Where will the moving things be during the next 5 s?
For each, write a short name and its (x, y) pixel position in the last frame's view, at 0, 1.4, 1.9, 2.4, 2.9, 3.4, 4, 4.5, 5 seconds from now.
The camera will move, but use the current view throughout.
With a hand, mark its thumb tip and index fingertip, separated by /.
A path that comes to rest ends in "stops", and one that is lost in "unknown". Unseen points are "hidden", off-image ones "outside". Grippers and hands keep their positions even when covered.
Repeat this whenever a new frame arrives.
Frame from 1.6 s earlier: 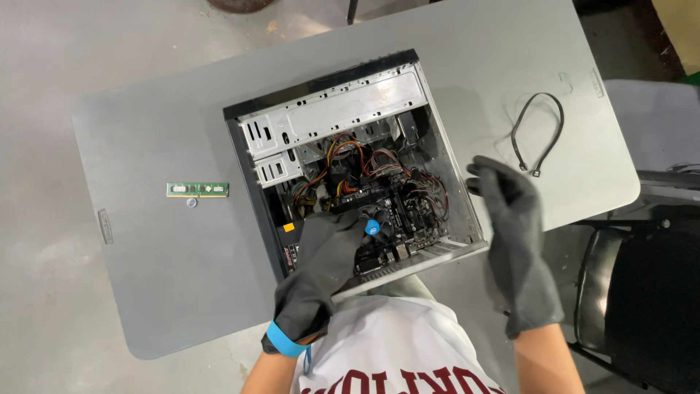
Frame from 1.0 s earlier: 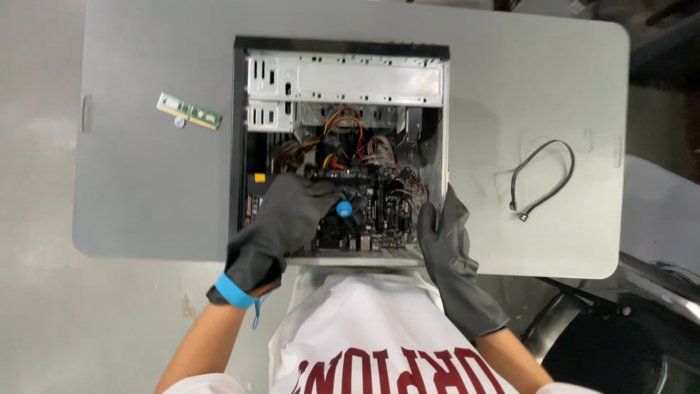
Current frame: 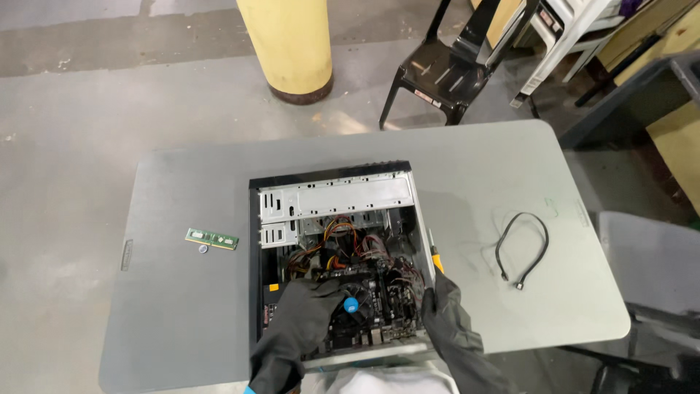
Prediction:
bundle of thin multicolored wires: (402, 278) hidden (404, 279) (404, 255) (412, 265) (401, 261) (403, 280) hidden hidden
left hand: (334, 311)/(339, 311) (374, 275)/(369, 273) (391, 264)/(375, 261) (378, 242)/(372, 252) (375, 260)/(370, 261) (366, 246)/(369, 260) (381, 268)/(372, 268) (370, 265)/(366, 276) (373, 271)/(367, 276)
right hand: (432, 293)/(432, 278) (496, 292)/(486, 302) (512, 291)/(492, 307) (449, 318)/(456, 318) (417, 317)/(415, 309) (411, 305)/(398, 286) (439, 320)/(425, 329) (414, 314)/(423, 307) (447, 340)/(451, 333)

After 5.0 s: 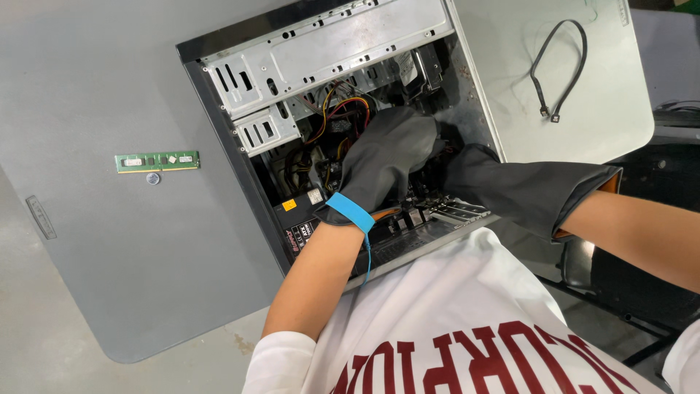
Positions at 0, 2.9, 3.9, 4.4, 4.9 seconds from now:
left hand: (420, 150)/(415, 159) (418, 149)/(419, 157) (415, 142)/(422, 155) (418, 178)/(419, 171) (427, 179)/(433, 155)
right hand: (482, 200)/(482, 192) (447, 185)/(456, 186) (463, 159)/(474, 163) (489, 156)/(499, 166) (455, 185)/(467, 192)

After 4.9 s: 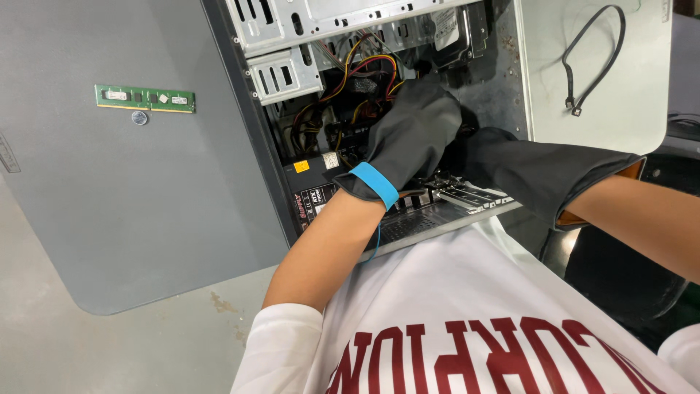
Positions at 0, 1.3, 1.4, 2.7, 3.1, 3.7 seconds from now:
left hand: (439, 151)/(447, 126) (438, 130)/(444, 131) (446, 135)/(449, 131) (437, 79)/(438, 57) (457, 90)/(455, 99) (371, 161)/(391, 155)
right hand: (459, 163)/(470, 172) (497, 189)/(510, 180) (491, 168)/(483, 171) (544, 145)/(558, 166) (479, 142)/(471, 149) (483, 148)/(499, 140)

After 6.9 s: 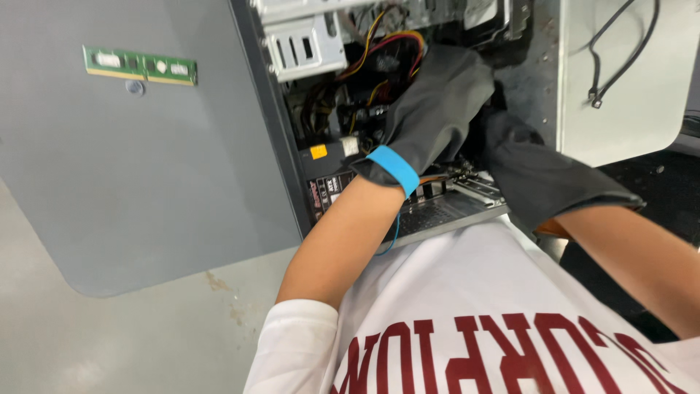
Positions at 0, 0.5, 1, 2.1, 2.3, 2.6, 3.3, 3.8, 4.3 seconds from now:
bundle of thin multicolored wires: hidden (514, 120) (467, 101) (513, 94) (500, 97) (475, 99) (526, 101) (474, 104) (457, 107)
left hand: (389, 151)/(410, 164) (523, 90)/(490, 110) (407, 120)/(392, 119) (481, 74)/(491, 94) (455, 143)/(441, 144) (416, 141)/(414, 138) (533, 66)/(502, 78) (503, 76)/(475, 82) (472, 101)/(475, 74)
right hand: (484, 98)/(460, 105) (625, 179)/(618, 152) (656, 167)/(657, 141) (575, 151)/(573, 187) (581, 163)/(579, 180) (585, 145)/(596, 122) (643, 155)/(612, 138) (473, 129)/(484, 109) (460, 134)/(459, 100)

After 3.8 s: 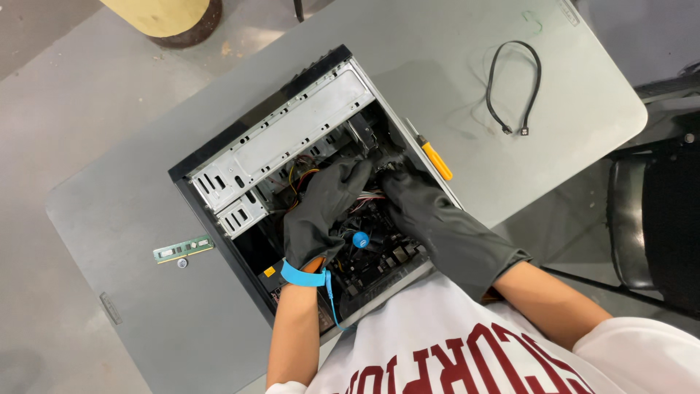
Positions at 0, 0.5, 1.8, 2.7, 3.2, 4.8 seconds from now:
bundle of thin multicolored wires: (372, 195) (371, 197) (364, 208) (371, 211) (397, 195) (405, 194)
left hand: (369, 176)/(366, 181) (371, 192)/(371, 172) (314, 174)/(325, 161) (354, 173)/(340, 140) (367, 202)/(361, 216) (384, 222)/(378, 209)
right hand: (384, 209)/(387, 191) (387, 212)/(375, 189) (391, 220)/(390, 216) (438, 238)/(396, 221) (392, 229)/(384, 213) (408, 244)/(412, 228)

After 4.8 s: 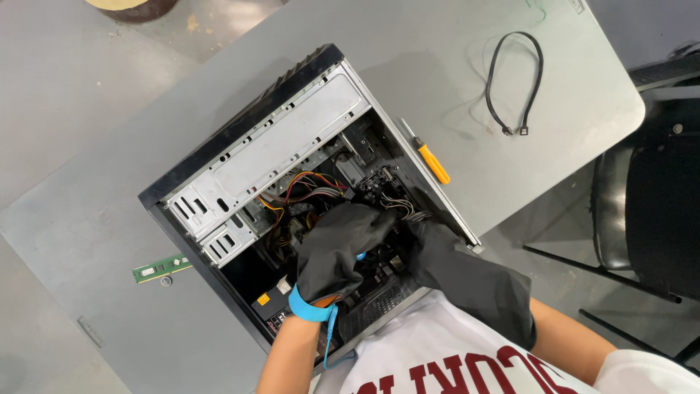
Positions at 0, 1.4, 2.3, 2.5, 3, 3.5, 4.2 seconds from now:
bundle of thin multicolored wires: (400, 206) (391, 199) (385, 199) (384, 202) (377, 200) stops
left hand: (381, 241)/(373, 226) (388, 205)/(386, 207) (376, 197)/(376, 186) (372, 198)/(376, 189) (374, 190)/(364, 201) (365, 212)/(356, 201) (362, 193)/(358, 190)
right hand: (404, 256)/(407, 237) (395, 199)/(400, 190) (424, 194)/(419, 191) (410, 198)/(405, 190) (378, 214)/(380, 206) (385, 213)/(382, 205) (392, 220)/(403, 209)

